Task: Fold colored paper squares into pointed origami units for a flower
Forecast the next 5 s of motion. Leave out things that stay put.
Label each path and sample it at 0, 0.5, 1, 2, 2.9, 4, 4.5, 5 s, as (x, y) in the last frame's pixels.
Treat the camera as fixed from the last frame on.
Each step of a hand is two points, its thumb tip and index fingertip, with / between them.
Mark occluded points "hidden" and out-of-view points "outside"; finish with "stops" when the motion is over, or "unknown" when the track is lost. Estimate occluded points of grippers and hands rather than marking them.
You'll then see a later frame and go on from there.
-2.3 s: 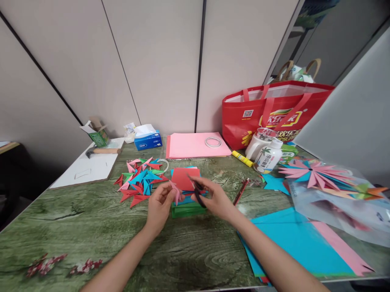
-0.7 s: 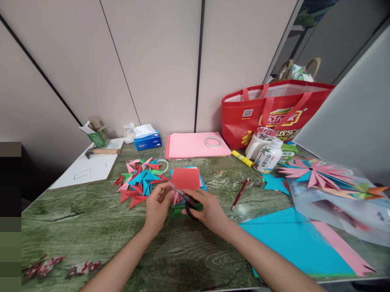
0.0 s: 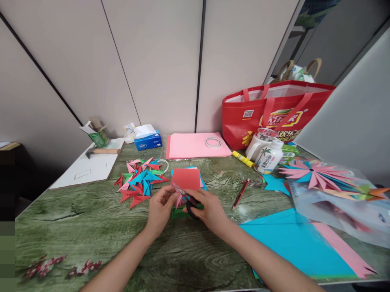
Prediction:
black-handled scissors: (188, 201) (189, 202) (192, 198) (226, 177) (227, 180) stops
pink pointed origami unit: (177, 197) (179, 198) (179, 197) (132, 171) (140, 170) stops
red paper square: (186, 178) (186, 178) (186, 178) (186, 178) (185, 184) (179, 187) (188, 190) (185, 195)
left hand: (179, 194)/(177, 192) (179, 195)/(177, 192) (180, 194)/(179, 190) (138, 175)/(137, 170) (171, 186)/(173, 186) (173, 187)/(174, 182) (178, 197)/(186, 187) (183, 196)/(182, 191)
right hand: (191, 207)/(183, 193) (193, 206)/(184, 192) (196, 201)/(186, 190) (228, 181)/(224, 180) (192, 198)/(190, 193) (195, 195)/(186, 190) (196, 190)/(200, 179) (191, 196)/(189, 187)

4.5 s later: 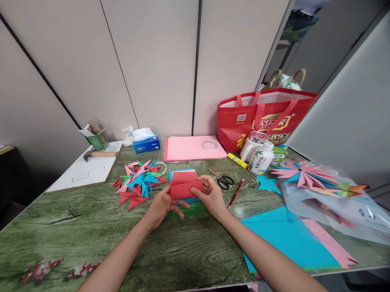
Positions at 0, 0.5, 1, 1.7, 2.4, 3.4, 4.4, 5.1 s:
red paper square: (186, 189) (183, 194) (183, 195) (183, 195) (183, 195) (183, 196) (182, 194) (176, 186)
left hand: (176, 196)/(183, 187) (181, 195)/(180, 191) (181, 196)/(181, 192) (180, 196)/(181, 191) (180, 197)/(181, 192) (180, 196)/(180, 192) (179, 195)/(179, 192) (170, 188)/(169, 185)
right hand: (193, 190)/(197, 180) (188, 196)/(187, 187) (188, 196)/(187, 189) (188, 195)/(189, 187) (188, 195)/(188, 190) (188, 195)/(187, 190) (183, 203)/(190, 185) (197, 189)/(201, 176)

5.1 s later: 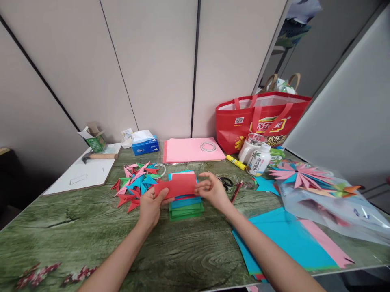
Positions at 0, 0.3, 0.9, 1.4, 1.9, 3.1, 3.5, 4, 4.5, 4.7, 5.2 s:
red paper square: (175, 188) (177, 192) (180, 193) (184, 193) (189, 184) (180, 194) (182, 195) (181, 193) (183, 196) stops
left hand: (170, 190)/(169, 187) (174, 193)/(173, 189) (184, 203)/(177, 191) (181, 202)/(182, 193) (175, 191)/(176, 181) (180, 198)/(178, 186) (175, 196)/(176, 188) (178, 197)/(181, 190) (181, 200)/(179, 192) (181, 200)/(181, 194) (182, 201)/(182, 196)
right hand: (196, 191)/(200, 178) (188, 199)/(188, 194) (186, 201)/(183, 194) (190, 200)/(186, 190) (197, 190)/(198, 172) (188, 196)/(186, 187) (195, 188)/(196, 177) (188, 205)/(187, 201) (186, 199)/(188, 186) (186, 199)/(188, 190) (186, 199)/(187, 192)

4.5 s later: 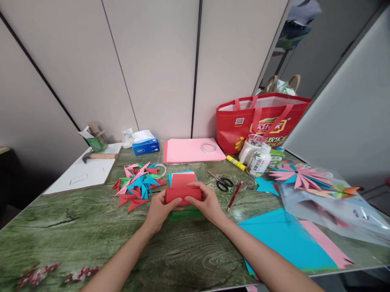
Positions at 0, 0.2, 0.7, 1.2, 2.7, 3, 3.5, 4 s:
left hand: (181, 200)/(180, 192) (182, 200)/(181, 194) (183, 201)/(182, 196) (185, 204)/(185, 199) (180, 196)/(184, 192) stops

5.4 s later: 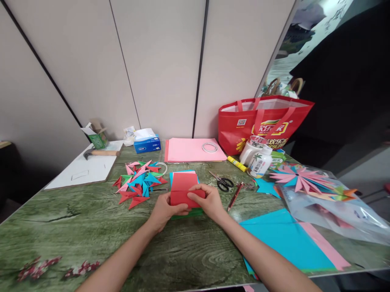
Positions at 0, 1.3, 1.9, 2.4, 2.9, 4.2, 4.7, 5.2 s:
red paper square: (186, 199) (188, 200) (187, 189) (187, 191) (185, 191) (184, 188) (188, 195) (187, 181)
left hand: (189, 206)/(187, 197) (189, 208)/(195, 201) (185, 203)/(189, 195) (184, 202)/(188, 194) (181, 201)/(186, 191) (176, 205)/(182, 189) (180, 206)/(182, 193) (181, 195)/(178, 186)
right hand: (189, 195)/(189, 193) (191, 193)/(195, 194) (188, 201)/(194, 176) (191, 204)/(190, 194) (193, 201)/(191, 195) (200, 187)/(199, 182) (193, 193)/(192, 187) (199, 185)/(202, 185)

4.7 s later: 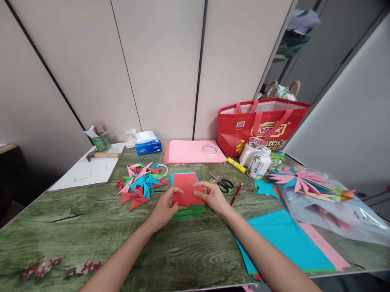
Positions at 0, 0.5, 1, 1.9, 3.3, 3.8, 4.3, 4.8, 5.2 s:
red paper square: (188, 195) (187, 182) (179, 194) (189, 186) (186, 187) (183, 188) stops
left hand: (181, 206)/(183, 194) (182, 195)/(179, 187) (184, 199)/(180, 183) (182, 201)/(185, 191) (183, 198)/(172, 180) (184, 199)/(182, 192) stops
right hand: (194, 194)/(192, 188) (199, 186)/(202, 186) (183, 213)/(185, 198) (195, 195)/(188, 188) (187, 201)/(191, 190) (187, 202)/(194, 193) (186, 201)/(190, 200) (186, 200)/(186, 200) (186, 201)/(191, 199)

